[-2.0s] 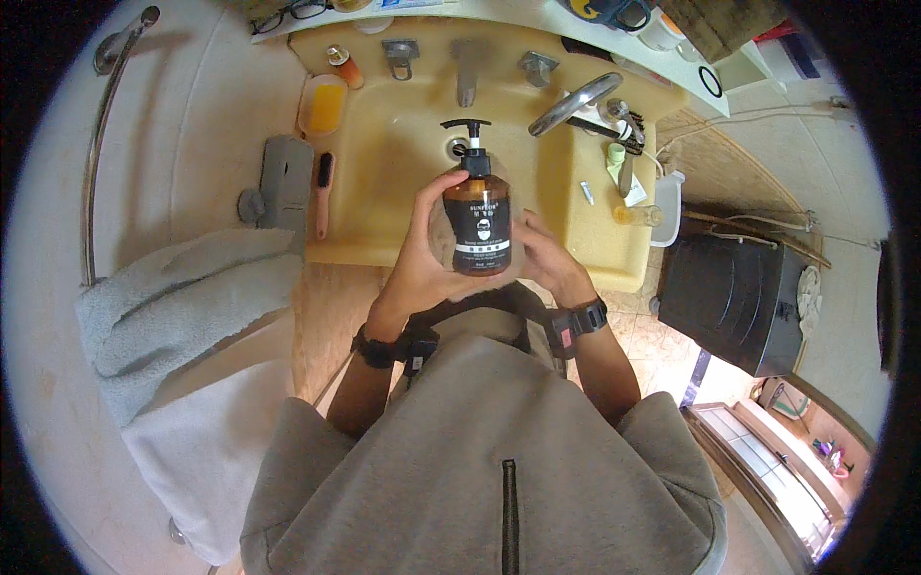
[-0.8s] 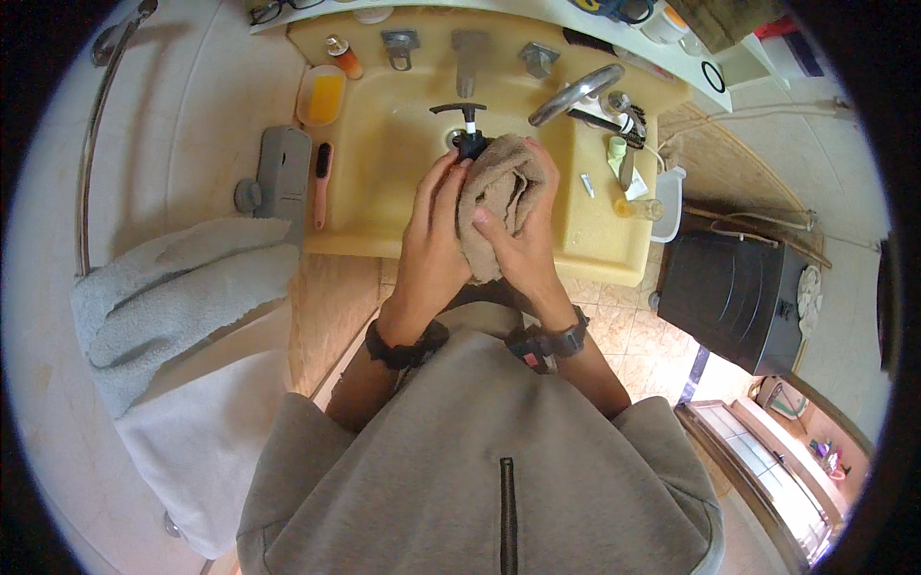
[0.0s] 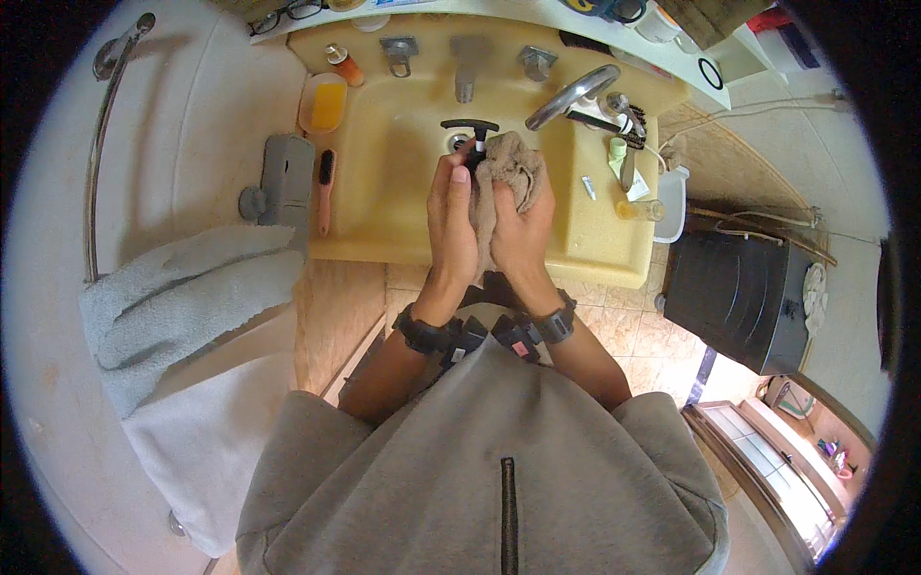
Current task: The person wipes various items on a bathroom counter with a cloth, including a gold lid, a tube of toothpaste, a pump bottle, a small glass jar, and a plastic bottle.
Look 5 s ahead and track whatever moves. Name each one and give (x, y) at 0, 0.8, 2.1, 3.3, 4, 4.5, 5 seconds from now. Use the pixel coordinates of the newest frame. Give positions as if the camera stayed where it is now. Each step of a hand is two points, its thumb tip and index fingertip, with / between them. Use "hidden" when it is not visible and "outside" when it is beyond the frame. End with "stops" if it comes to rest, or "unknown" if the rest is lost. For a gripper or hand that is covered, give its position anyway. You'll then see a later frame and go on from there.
brown pump bottle with black label: (475, 187) (464, 195) (452, 183) (442, 195) (462, 81) outside outside
beige cleaning cloth: (505, 184) (510, 177) (489, 187) (480, 205) (534, 196) (539, 210) (543, 154)
left hand: (459, 167)/(480, 157) (475, 168)/(464, 137) (451, 154)/(463, 142) (467, 193)/(453, 160) (468, 70)/(454, 53) outside outside
right hand: (494, 183)/(505, 154) (504, 155)/(503, 132) (494, 171)/(491, 141) (479, 167)/(460, 158) (549, 166)/(548, 153) (548, 190)/(544, 176) (541, 137)/(539, 115)

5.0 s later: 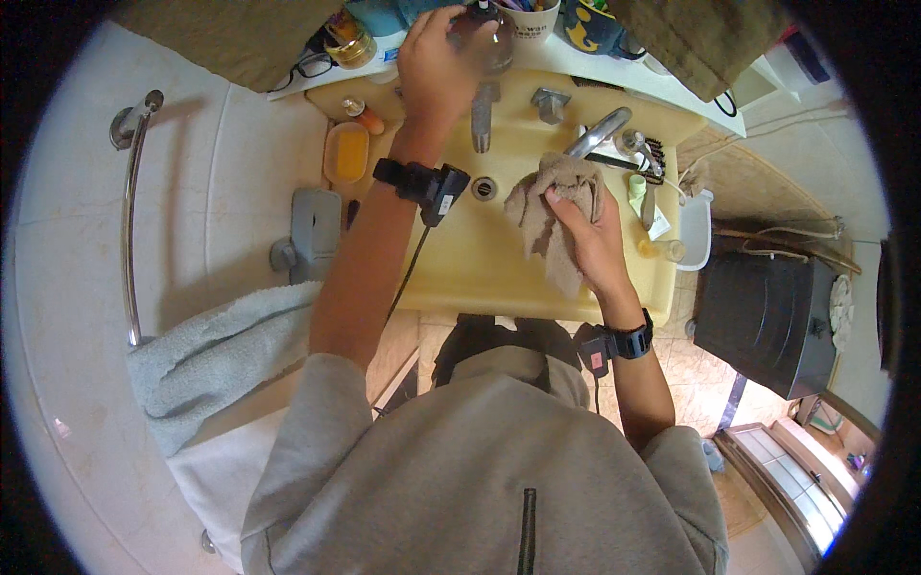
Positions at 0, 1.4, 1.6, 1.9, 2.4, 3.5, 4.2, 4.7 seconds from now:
brown pump bottle with black label: (485, 40) (555, 45) (533, 49) (445, 103) (364, 184) (388, 40) (391, 34) (392, 43)
beige cleaning cloth: (554, 213) (587, 275) (589, 274) (563, 216) (461, 93) (517, 115) (491, 118) (488, 116)
white and blue toothpaste tube: (390, 55) (390, 55) (390, 55) (390, 55) (390, 55) (484, 56) (482, 47) (483, 44)
left hand: (495, 27)/(463, 10) (580, 64)/(554, 21) (549, 73)/(517, 31) (461, 130)/(414, 86) (373, 198)/(327, 175) (406, 46)/(363, 21) (380, 17)/(328, 9) (399, 59)/(379, 46)
right hand: (551, 197)/(549, 171) (624, 246)/(592, 228) (621, 248)/(591, 228) (555, 205)/(550, 180) (446, 86)/(453, 56) (504, 102)/(522, 82) (486, 110)/(501, 76) (481, 106)/(500, 70)

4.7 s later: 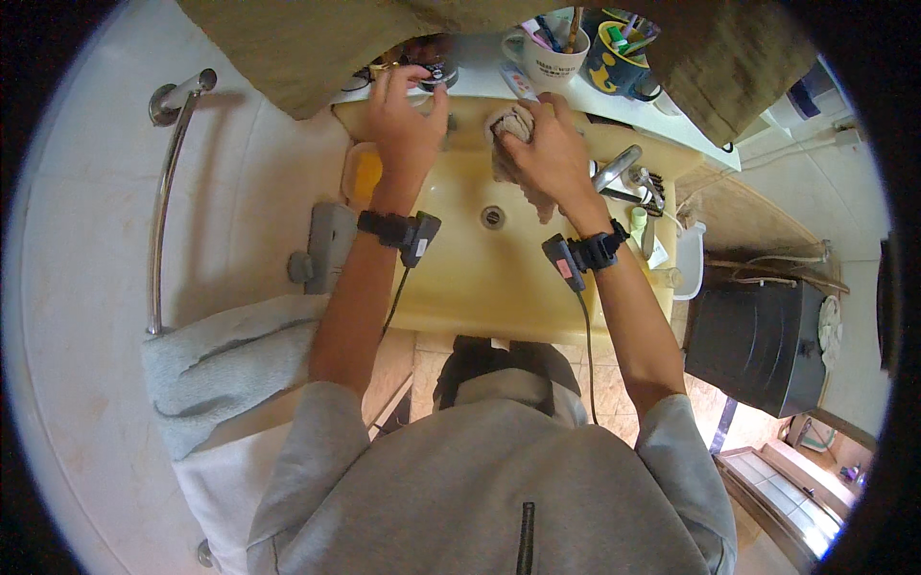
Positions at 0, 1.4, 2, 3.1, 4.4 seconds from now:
beige cleaning cloth: (515, 147) (519, 267) (483, 295) (475, 328) (512, 320)
left hand: (441, 85)/(424, 69) (492, 265)/(487, 249) (463, 284)/(454, 266) (445, 318)/(466, 307) (522, 295)/(525, 284)
right hand: (511, 137)/(528, 105) (544, 214)/(509, 223) (504, 275)/(497, 261) (612, 267)/(621, 261) (544, 313)/(541, 300)

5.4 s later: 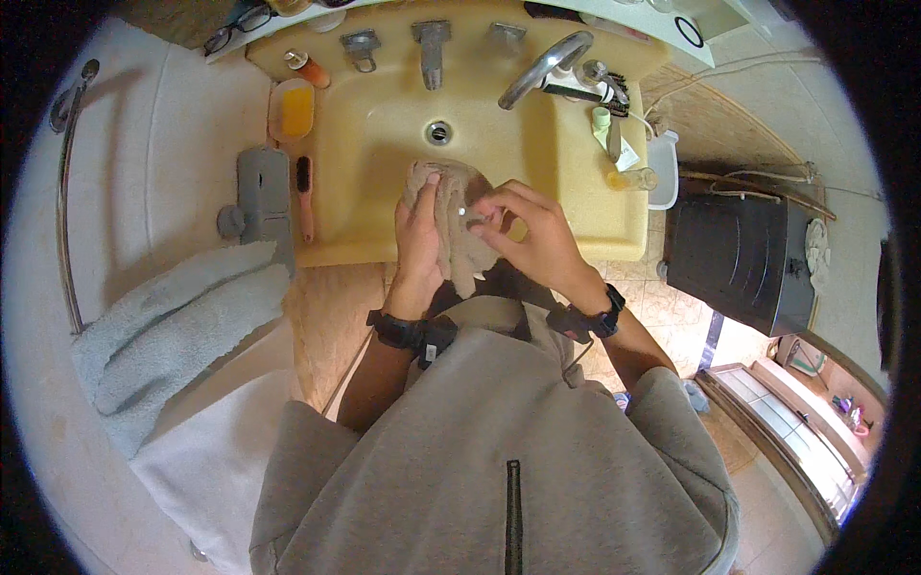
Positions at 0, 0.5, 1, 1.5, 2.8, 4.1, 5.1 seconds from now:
beige cleaning cloth: (453, 223) (461, 232) (456, 244) (443, 231) (443, 212) (434, 230) (389, 219)
small silver-blue tube: (472, 216) (497, 216) (484, 216) (478, 207) (480, 201) (470, 104) hidden
left hand: (435, 179)/(448, 174) (455, 189)/(463, 183) (465, 218)/(471, 199) (398, 194)/(436, 182) (448, 212)/(432, 182) (433, 220)/(422, 190) (377, 203)/(379, 181)
right hand: (481, 232)/(482, 212) (493, 221)/(494, 208) (489, 218)/(486, 212) (493, 202)/(499, 191) (487, 212)/(482, 201) (475, 110)/(465, 94) outside

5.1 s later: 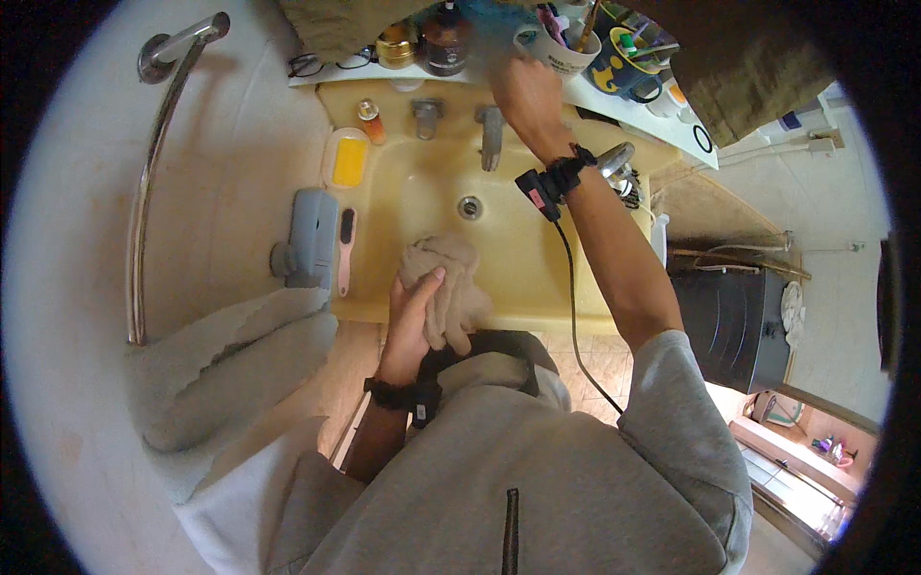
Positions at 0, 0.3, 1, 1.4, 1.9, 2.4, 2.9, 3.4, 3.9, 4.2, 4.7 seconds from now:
beige cleaning cloth: (446, 287) (446, 287) (455, 301) (475, 275) (517, 258) (509, 295) (520, 287) (496, 260) (500, 255) (486, 262) (508, 265)
clear plastic bottle with yellow liquid: (640, 265) (640, 265) (640, 260) (628, 264) (567, 243) (553, 265) (572, 286) (522, 259) (527, 301) (521, 272) (525, 255)
left hand: (440, 271)/(438, 250) (440, 274)/(441, 256) (410, 295)/(426, 281) (425, 269)/(455, 252) (537, 285)/(515, 233) (530, 314)/(513, 247) (553, 319)/(526, 239) (515, 266)/(480, 224) (456, 264)/(487, 244) (502, 257)/(481, 229) (511, 273)/(496, 241)
right hand: (498, 75)/(499, 71) (486, 153)/(483, 142) (626, 262)/(643, 257) (624, 259)/(618, 246) (534, 264)/(540, 240) (533, 279)/(533, 251) (542, 301)/(531, 266) (522, 318)/(547, 279) (542, 347)/(544, 308) (527, 325)/(556, 308) (534, 310)/(560, 292)

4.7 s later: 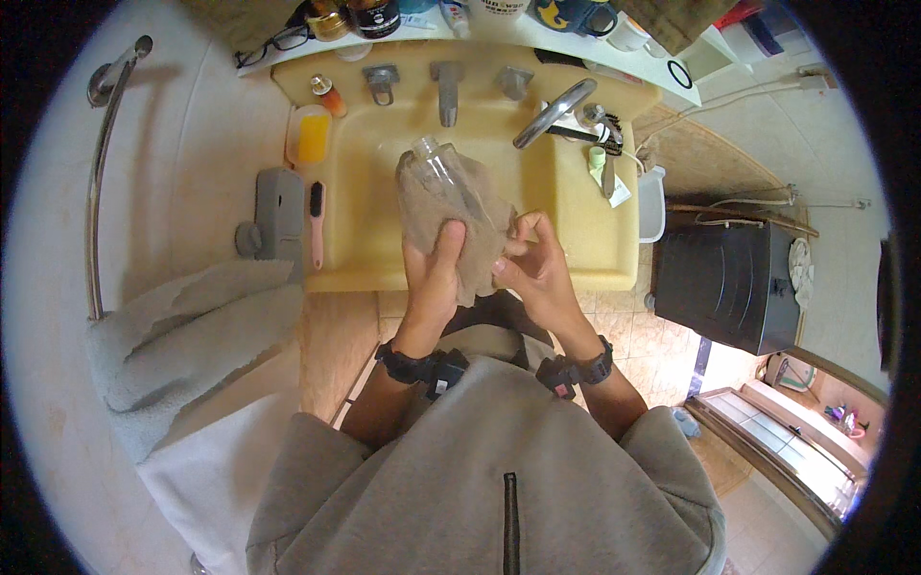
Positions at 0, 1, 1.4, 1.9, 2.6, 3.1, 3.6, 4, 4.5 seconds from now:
beige cleaning cloth: (456, 216) (431, 239) (458, 239) (444, 235) (436, 243) (429, 254) (423, 251) (444, 272) (486, 274)
clear plastic bottle with yellow liquid: (458, 198) (486, 187) (510, 143) (559, 8) (553, 9) (555, 0) (540, 8) (540, 8) hidden
left hand: (456, 222)/(445, 192) (403, 211)/(427, 197) (418, 198)/(452, 191) (399, 202)/(433, 190) (391, 211)/(426, 199) (381, 224)/(414, 210) (361, 231)/(397, 209) (392, 238)/(434, 236) (464, 252)/(462, 238)
right hand: (490, 261)/(519, 241) (493, 171)/(488, 148) (508, 153)/(523, 127) (555, 17)/(570, 6) (543, 24)/(573, 11) (540, 22)/(570, 13) (526, 58)/(552, 43) (465, 255)/(469, 245) (527, 266)/(526, 256)

